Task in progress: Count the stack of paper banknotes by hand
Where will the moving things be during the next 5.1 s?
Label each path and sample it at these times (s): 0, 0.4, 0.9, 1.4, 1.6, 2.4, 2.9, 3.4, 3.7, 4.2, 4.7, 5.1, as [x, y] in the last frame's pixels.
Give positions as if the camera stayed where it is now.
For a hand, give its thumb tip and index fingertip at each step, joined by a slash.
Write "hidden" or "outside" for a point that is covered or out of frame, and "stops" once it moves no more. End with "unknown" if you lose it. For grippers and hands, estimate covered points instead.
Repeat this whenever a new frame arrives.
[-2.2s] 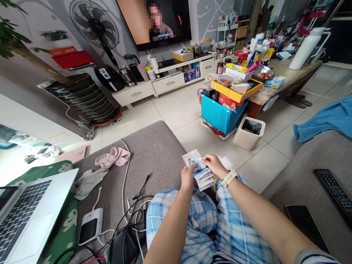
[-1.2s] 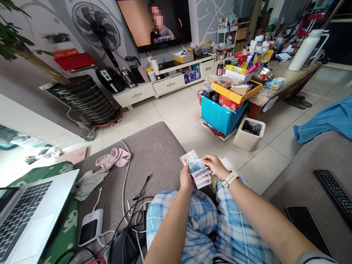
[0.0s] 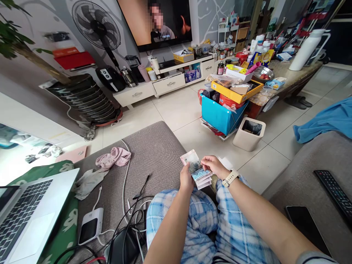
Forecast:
left hand: [190, 162]/[193, 161] [193, 163]/[193, 161] [197, 165]/[195, 162] [191, 162]/[194, 160] [190, 162]/[193, 160] [189, 162]/[193, 161] [193, 163]/[193, 162] [196, 165]/[194, 162] [190, 162]/[194, 162] stops

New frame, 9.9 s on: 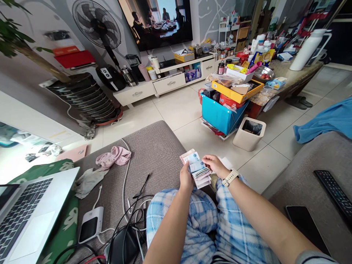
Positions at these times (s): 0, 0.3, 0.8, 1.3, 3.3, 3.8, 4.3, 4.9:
right hand: [201, 160]/[204, 164] [200, 163]/[203, 166] [200, 169]/[204, 164] [201, 161]/[206, 165] [201, 161]/[204, 166] [202, 159]/[205, 165] [200, 168]/[202, 166] [202, 170]/[198, 158]

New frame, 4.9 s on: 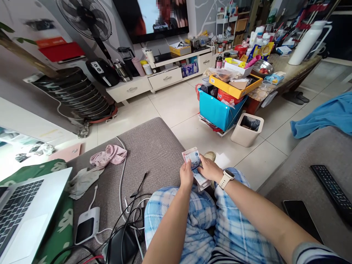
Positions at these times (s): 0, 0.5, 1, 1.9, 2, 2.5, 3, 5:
right hand: [200, 168]/[196, 155] [197, 158]/[201, 155] [200, 155]/[204, 160] stops

